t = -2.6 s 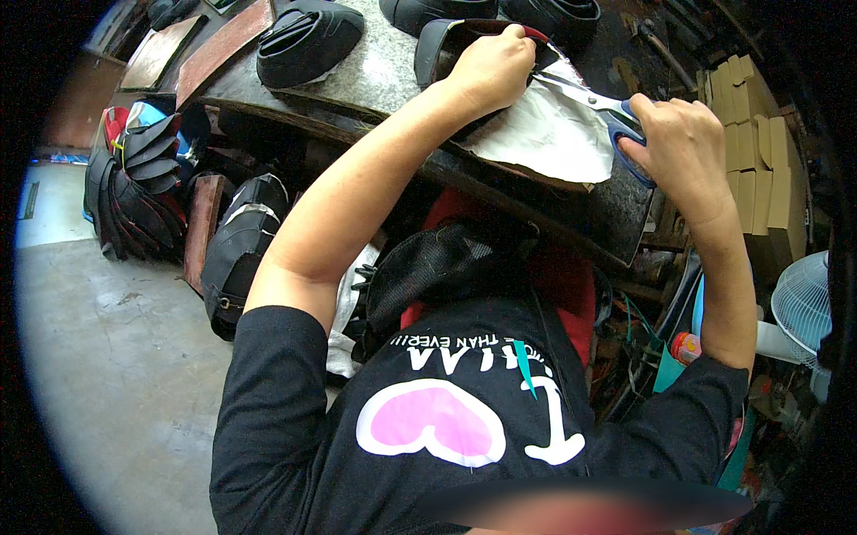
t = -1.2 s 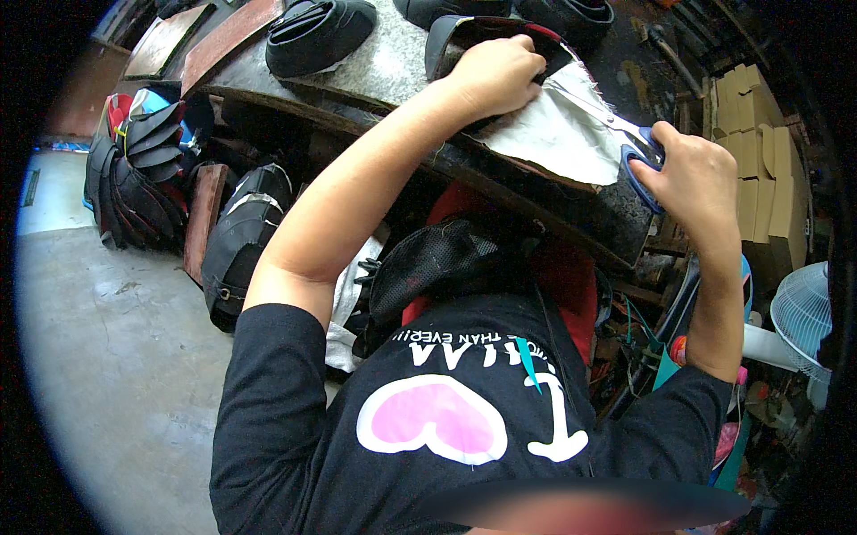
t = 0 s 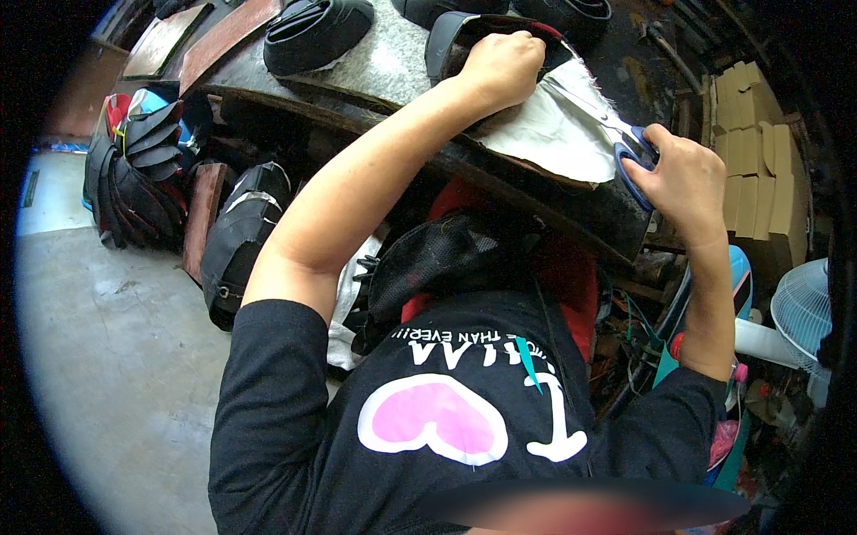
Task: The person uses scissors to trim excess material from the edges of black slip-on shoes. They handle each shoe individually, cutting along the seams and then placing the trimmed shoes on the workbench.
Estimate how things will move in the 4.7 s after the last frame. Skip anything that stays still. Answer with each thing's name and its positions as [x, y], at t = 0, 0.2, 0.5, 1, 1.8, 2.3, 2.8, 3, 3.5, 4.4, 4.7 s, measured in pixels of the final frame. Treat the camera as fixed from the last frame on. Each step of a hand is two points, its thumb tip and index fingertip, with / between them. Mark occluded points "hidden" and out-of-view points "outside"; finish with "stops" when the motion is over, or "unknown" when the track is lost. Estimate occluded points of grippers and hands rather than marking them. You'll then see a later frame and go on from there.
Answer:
blue-handled scissors: [619, 130] [605, 130] [646, 143] [642, 144] [605, 160] stops
black loafer upper with white lining: [530, 107] [529, 106] [529, 92] [553, 125] [530, 163] [668, 140] [492, 166] [488, 170] [493, 176] [479, 164] [480, 165]
left hand: [540, 61]/[527, 57] [539, 60]/[527, 55] [553, 90]/[523, 60] [542, 162]/[534, 133] [463, 176]/[488, 143] [412, 145]/[410, 118] [440, 168]/[450, 157] [436, 166]/[446, 154] [433, 157]/[454, 150] [405, 148]/[428, 141] [411, 146]/[430, 137]
right hand: [630, 158]/[648, 138] [612, 153]/[633, 137] [651, 156]/[660, 155] [616, 158]/[623, 155] [654, 181]/[621, 142] [649, 247]/[674, 219] [514, 290]/[523, 279] [512, 294]/[525, 275] [601, 45]/[615, 20] [641, 93]/[639, 65] [644, 89]/[641, 57]

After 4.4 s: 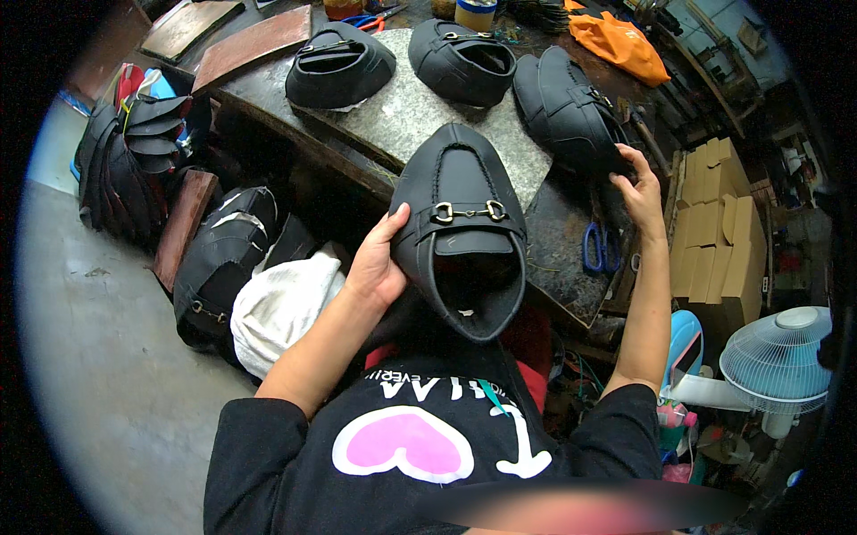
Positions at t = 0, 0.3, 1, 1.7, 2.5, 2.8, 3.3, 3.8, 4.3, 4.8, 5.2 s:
black loafer upper with white lining: [462, 227] [463, 229] [443, 215] [425, 202] hidden hidden hidden hidden hidden hidden hidden
black loafer upper with buckle: [569, 110] [570, 111] [580, 85] stops
black loafer upper with buckle: [463, 62] [463, 62] [463, 62] [502, 162] [571, 141] [553, 109] [478, 134] [466, 101] [471, 91] stops
black loafer upper with buckle: [340, 67] [340, 67] [340, 67] [340, 67] [340, 67] [340, 67] [340, 67] [340, 67] [334, 68] [365, 73] [355, 75]
left hand: [398, 203]/[419, 200] [406, 202]/[422, 197] [383, 196]/[401, 188] [390, 175]/[397, 161] [420, 181]/[432, 168] [408, 212]/[414, 192] [507, 264]/[510, 168] [499, 191]/[505, 156] [364, 100]/[336, 66] [361, 131]/[320, 109] [361, 146]/[326, 118]
right hand: [613, 175]/[616, 150] [616, 172]/[619, 143] [496, 90]/[498, 55] [566, 287]/[583, 254] [625, 219]/[651, 190] [561, 217]/[588, 196] [534, 169]/[518, 150] [556, 192]/[565, 162] [485, 148]/[489, 102] [482, 168]/[477, 119] [526, 158]/[529, 115]

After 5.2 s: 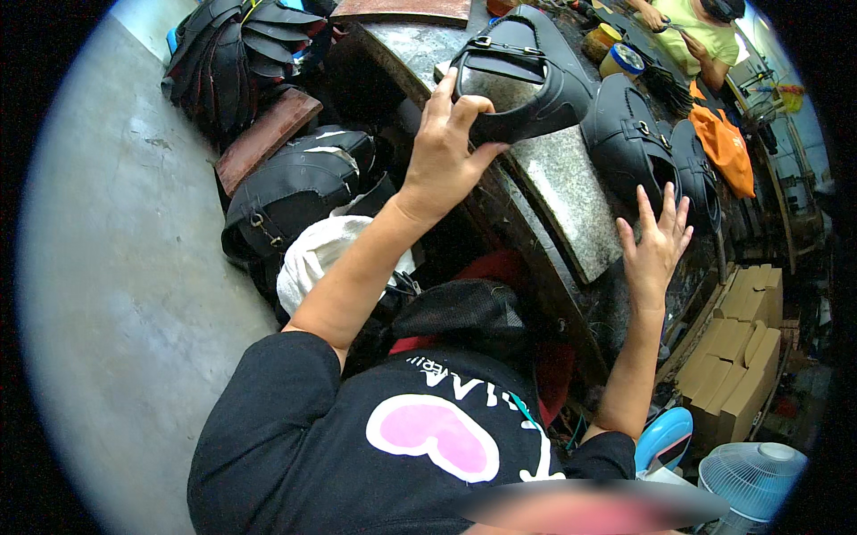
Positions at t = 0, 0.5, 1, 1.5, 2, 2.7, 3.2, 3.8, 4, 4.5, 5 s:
black loafer upper with buckle: [520, 78] [527, 106] stops
black loafer upper with buckle and white lining: hidden [369, 204] [369, 204] [369, 204] [369, 204] [369, 221] [349, 231] [612, 182] [628, 211] [632, 217] [635, 218]
white cloth: [328, 257] [328, 257] [328, 257] [328, 257] [328, 257] [328, 257] [328, 257] [355, 286] [353, 286] [362, 268] [362, 268]
left hand: [502, 145]/[489, 104] [521, 236]/[535, 190] [464, 261]/[470, 236] [313, 187]/[276, 145] [347, 199]/[331, 179] [350, 230]/[329, 178] [282, 207]/[272, 199] [343, 270]/[341, 257] [342, 252]/[337, 234] [535, 233]/[551, 205] [593, 241]/[594, 199]
right hand: [625, 219]/[644, 184] [557, 180]/[573, 130] [551, 199]/[578, 159] [569, 195]/[573, 190] [500, 229]/[491, 213] [384, 225]/[372, 215] [397, 209]/[391, 198] [680, 216]/[680, 198] [681, 230]/[676, 221] [653, 305]/[672, 284] [639, 332]/[657, 328]

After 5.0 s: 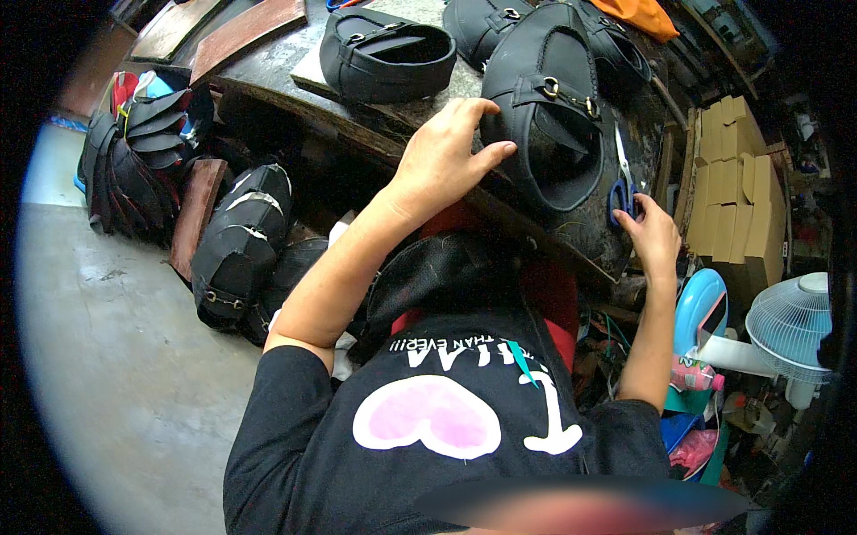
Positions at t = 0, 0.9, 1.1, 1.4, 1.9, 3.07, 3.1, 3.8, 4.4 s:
blue-handled scissors: [623, 185] [598, 122] [622, 127] [676, 177] [604, 219] [601, 217] [601, 217] [608, 219] [612, 220]
black loafer upper with buckle and white lining: [542, 104] [544, 110] [549, 114] [549, 105] [533, 108] [538, 116] [537, 115] [596, 131] [523, 147]
left hand: [510, 149]/[490, 107] [502, 87]/[508, 78] [496, 77]/[495, 74] [519, 200]/[524, 157] [495, 203]/[491, 169] [503, 206]/[514, 163] [502, 207]/[514, 163] [533, 242]/[516, 199] [416, 125]/[456, 135]
right hand: [620, 214]/[638, 202] [627, 147]/[638, 114] [644, 145]/[659, 116] [666, 179]/[663, 178] [599, 227]/[608, 226] [604, 500]/[572, 482] [607, 500]/[575, 481] [683, 259]/[680, 204] [608, 225]/[622, 211]

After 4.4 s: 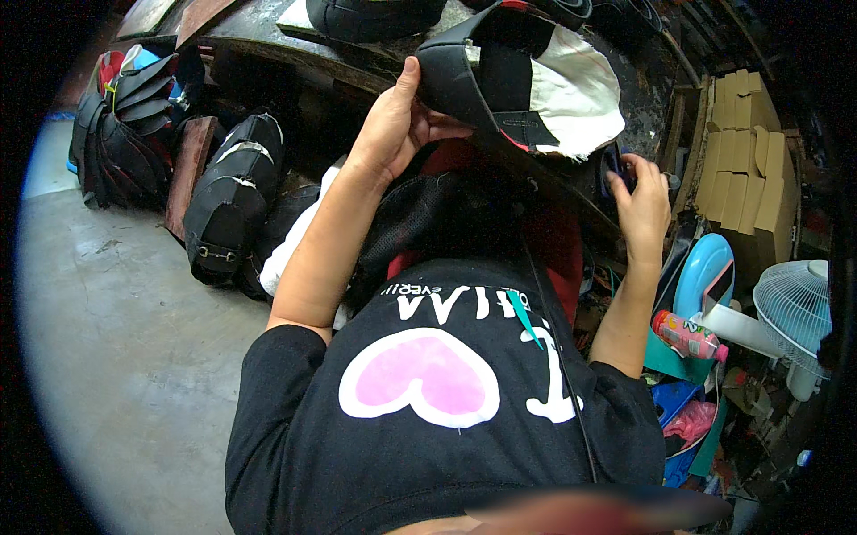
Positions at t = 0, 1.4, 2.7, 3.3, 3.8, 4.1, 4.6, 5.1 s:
blue-handled scissors: [619, 169] [654, 191] [698, 110] [589, 88] [738, 141] [747, 199] [707, 179] [699, 159]
black loafer upper with buckle: [375, 16] [375, 16] [375, 16] [375, 16] outside [644, 99] [630, 79] outside
black loafer upper with buckle and white lining: [522, 83] [584, 134] [613, 74] [613, 74] [613, 74] [613, 74] hidden hidden
left hand: [406, 60]/[451, 72] [543, 228]/[566, 176] [533, 145]/[539, 114] [473, 76]/[467, 13] [458, 45]/[453, 15] [670, 191]/[683, 184] [635, 174]/[646, 146] [632, 96]/[632, 90]
right hand: [615, 173]/[630, 159] [624, 211]/[635, 196] [677, 115]/[692, 116] [570, 108]/[577, 94] [714, 140]/[721, 136] [728, 191]/[729, 192] [691, 179]/[693, 177] [685, 157]/[681, 140]

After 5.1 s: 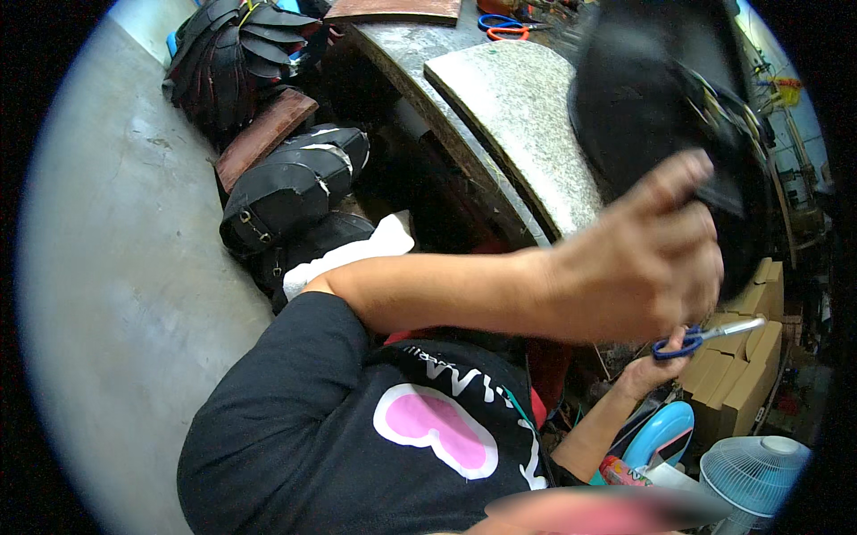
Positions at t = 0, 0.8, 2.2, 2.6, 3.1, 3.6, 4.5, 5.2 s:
blue-handled scissors: [696, 337] [644, 284] [640, 262] [640, 262] [640, 262] [640, 262] hidden hidden
black loafer upper with buckle: [676, 127] [475, 57] stops
nested bunch of black loafer uppers: [273, 203] [273, 203] [273, 203] [281, 202] [278, 207] [260, 216] [626, 261] [634, 255]
left hand: [674, 286]/[676, 281] [554, 176]/[568, 149] [283, 213]/[249, 148] [327, 182]/[312, 122] [303, 155]/[284, 172] [256, 153]/[231, 187] [610, 167]/[614, 184] [599, 202]/[612, 185]
right hand: [686, 332]/[688, 317] [645, 296]/[660, 294] [622, 283]/[622, 267] [618, 268]/[619, 249] [631, 279]/[634, 262] [623, 277]/[625, 261] [665, 323]/[680, 304] [616, 353]/[640, 337]

